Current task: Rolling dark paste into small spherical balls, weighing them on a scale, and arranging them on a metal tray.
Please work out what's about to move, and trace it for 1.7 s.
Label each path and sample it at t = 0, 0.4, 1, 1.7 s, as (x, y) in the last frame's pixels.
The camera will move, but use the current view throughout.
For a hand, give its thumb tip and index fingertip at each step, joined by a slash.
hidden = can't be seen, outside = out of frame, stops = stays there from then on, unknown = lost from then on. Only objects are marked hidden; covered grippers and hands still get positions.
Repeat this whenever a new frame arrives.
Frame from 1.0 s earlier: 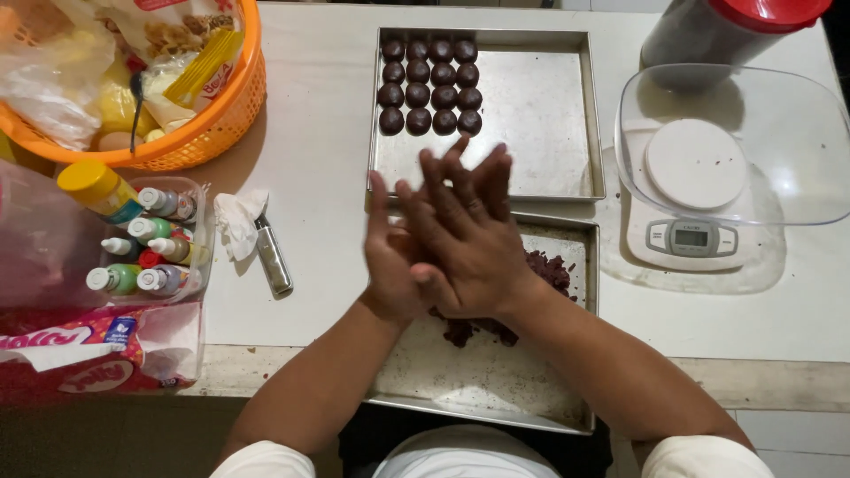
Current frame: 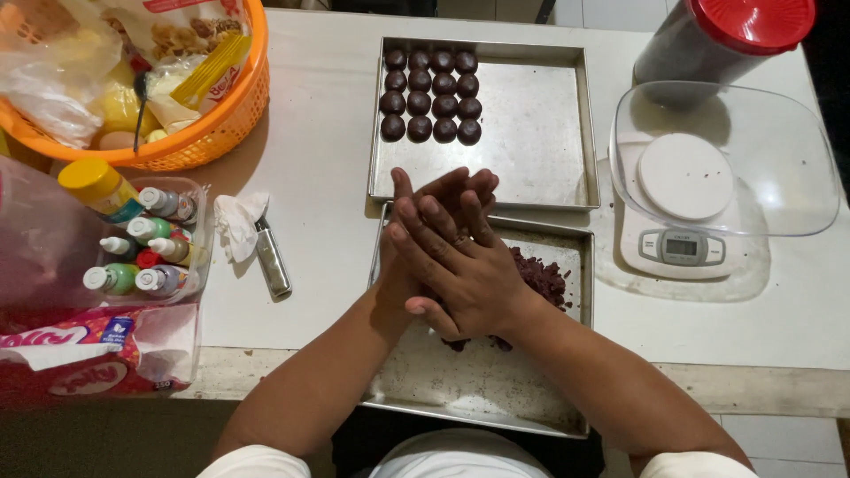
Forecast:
dark paste ball: (438, 247) (441, 256) (459, 253) (463, 251)
left hand: (409, 296)/(397, 223) (364, 165)/(436, 149) (347, 175)/(438, 133) (350, 181)/(446, 141)
right hand: (408, 309)/(387, 238) (434, 298)/(407, 233) (451, 281)/(433, 222) (456, 270)/(436, 219)

